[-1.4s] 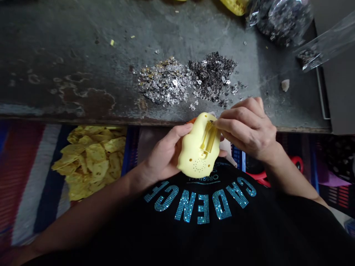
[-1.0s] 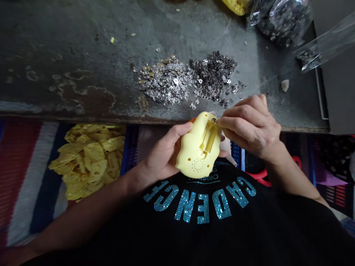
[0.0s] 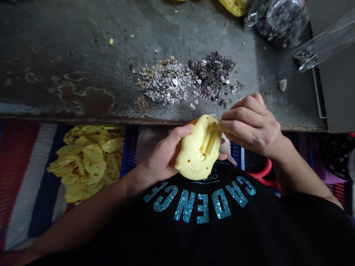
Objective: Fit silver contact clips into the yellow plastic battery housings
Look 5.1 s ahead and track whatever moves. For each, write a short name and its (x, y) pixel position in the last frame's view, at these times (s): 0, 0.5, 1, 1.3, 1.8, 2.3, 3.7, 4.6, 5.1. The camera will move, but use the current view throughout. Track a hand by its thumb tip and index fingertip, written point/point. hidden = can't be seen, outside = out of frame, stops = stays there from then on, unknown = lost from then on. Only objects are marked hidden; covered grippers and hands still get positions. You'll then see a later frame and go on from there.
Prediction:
left hand: (198, 124)/(216, 126) (199, 125)/(218, 127) (201, 124)/(222, 132) (198, 123)/(223, 136) (199, 126)/(220, 131) (202, 124)/(220, 131) (200, 122)/(219, 127) (190, 122)/(210, 127) (180, 124)/(208, 122)
right hand: (220, 132)/(219, 128) (223, 132)/(220, 129) (224, 135)/(222, 131) (226, 134)/(222, 129) (224, 135)/(223, 130) (223, 135)/(220, 131) (221, 132)/(218, 129) (219, 130)/(209, 122) (216, 137)/(206, 125)

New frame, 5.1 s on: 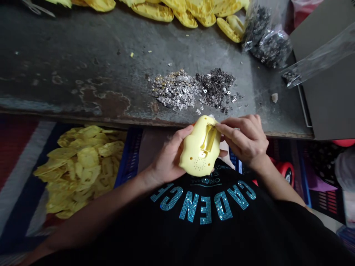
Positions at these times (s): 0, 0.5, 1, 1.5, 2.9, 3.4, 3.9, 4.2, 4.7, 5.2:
yellow plastic battery housing: (200, 146) (197, 151) (203, 166) (211, 163) (202, 138) (217, 149) (206, 136) (200, 129) (214, 135) (204, 142)
metal spring contact clip: hidden hidden hidden hidden hidden (249, 123) (249, 123) (249, 123) (235, 127) (213, 131)
left hand: (192, 125)/(213, 125) (191, 130)/(212, 126) (199, 150)/(213, 134) (209, 145)/(216, 132) (199, 143)/(203, 125) (183, 138)/(191, 123) unknown
right hand: (222, 137)/(214, 126) (221, 142)/(207, 137) (222, 144)/(223, 144) (232, 145)/(232, 147) (210, 127)/(210, 115) (214, 137)/(212, 130) (227, 135)/(224, 135) (253, 128)/(253, 127) (239, 130)/(236, 129) (218, 137)/(215, 135)

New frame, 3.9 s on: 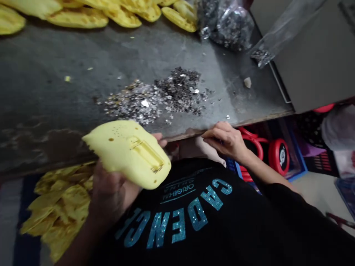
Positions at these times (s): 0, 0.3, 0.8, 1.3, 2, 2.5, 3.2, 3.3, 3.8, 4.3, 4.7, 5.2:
yellow plastic battery housing: (180, 150) (171, 143) (187, 147) (177, 159) (175, 159) (174, 161) (178, 158) (179, 158) (144, 154) (115, 148) (123, 149) (130, 151)
metal spring contact clip: (227, 117) (227, 117) (209, 130) (181, 145) (179, 143) hidden hidden hidden hidden hidden hidden hidden
flat silver contact clip: hidden hidden hidden hidden hidden hidden hidden hidden (166, 124) (166, 124) (168, 127) (172, 138)
right hand: (207, 138)/(204, 138) (234, 120)/(234, 119) (214, 132)/(212, 131) (189, 150)/(187, 148) (190, 145)/(182, 147) (190, 154)/(175, 151) (182, 154)/(175, 132) (183, 154)/(178, 133) (184, 129)/(180, 125) (179, 128)/(178, 128) (174, 125)/(176, 126) (178, 133)/(180, 134)

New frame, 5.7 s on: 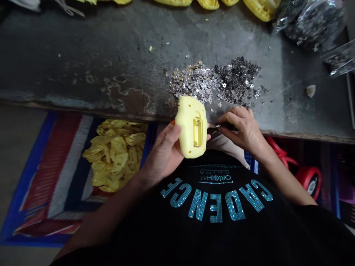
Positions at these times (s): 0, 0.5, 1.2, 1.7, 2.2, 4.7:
yellow plastic battery housing: (191, 127) (199, 134) (213, 145) (213, 143) (209, 143) hidden
flat silver contact clip: (217, 126) (224, 128) (226, 136) hidden hidden hidden
left hand: (175, 121)/(196, 113) (183, 122)/(209, 123) (207, 126)/(221, 126) (204, 127)/(216, 124) (200, 127)/(220, 125) (207, 102)/(204, 100)
right hand: (220, 126)/(219, 125) (221, 130)/(225, 128) (218, 136)/(223, 131) (215, 133)/(225, 125) (221, 141)/(211, 134) (213, 123)/(204, 110)

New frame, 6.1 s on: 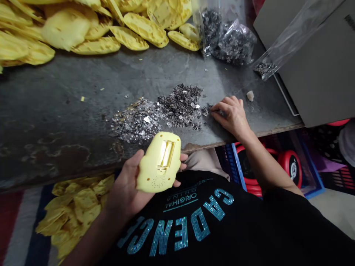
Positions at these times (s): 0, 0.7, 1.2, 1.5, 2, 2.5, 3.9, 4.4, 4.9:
yellow plastic battery housing: (160, 162) (167, 154) (174, 166) (174, 170) (179, 169) (178, 170) (178, 163) (180, 162) (155, 165)
metal spring contact clip: hidden (211, 123) (184, 141) (179, 145) (187, 147) (186, 148) hidden hidden hidden
left hand: (144, 148)/(172, 146) (150, 136)/(183, 140) (163, 148)/(190, 147) (163, 152)/(190, 147) (169, 153)/(193, 144) (168, 152)/(194, 145) unknown
right hand: (211, 113)/(210, 113) (213, 123)/(213, 122) (189, 144)/(189, 143) (186, 149)/(183, 146) (192, 157)/(188, 149) (197, 158)/(184, 151) (186, 152)/(183, 144) (192, 153)/(190, 143) (173, 176)/(174, 164)

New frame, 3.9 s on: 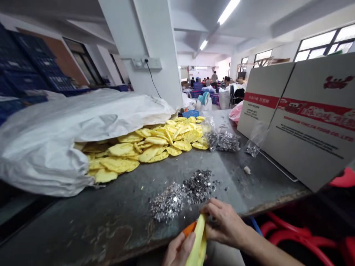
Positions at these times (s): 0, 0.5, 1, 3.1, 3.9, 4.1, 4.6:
yellow plastic battery housing: (197, 242) (200, 241) (181, 240) (187, 232) (188, 244) stops
right hand: (204, 228)/(201, 220) (209, 229)/(206, 217) (194, 250)/(194, 243) (224, 196)/(225, 198) (199, 234)/(200, 233) (200, 233)/(200, 233) (202, 233)/(202, 232)

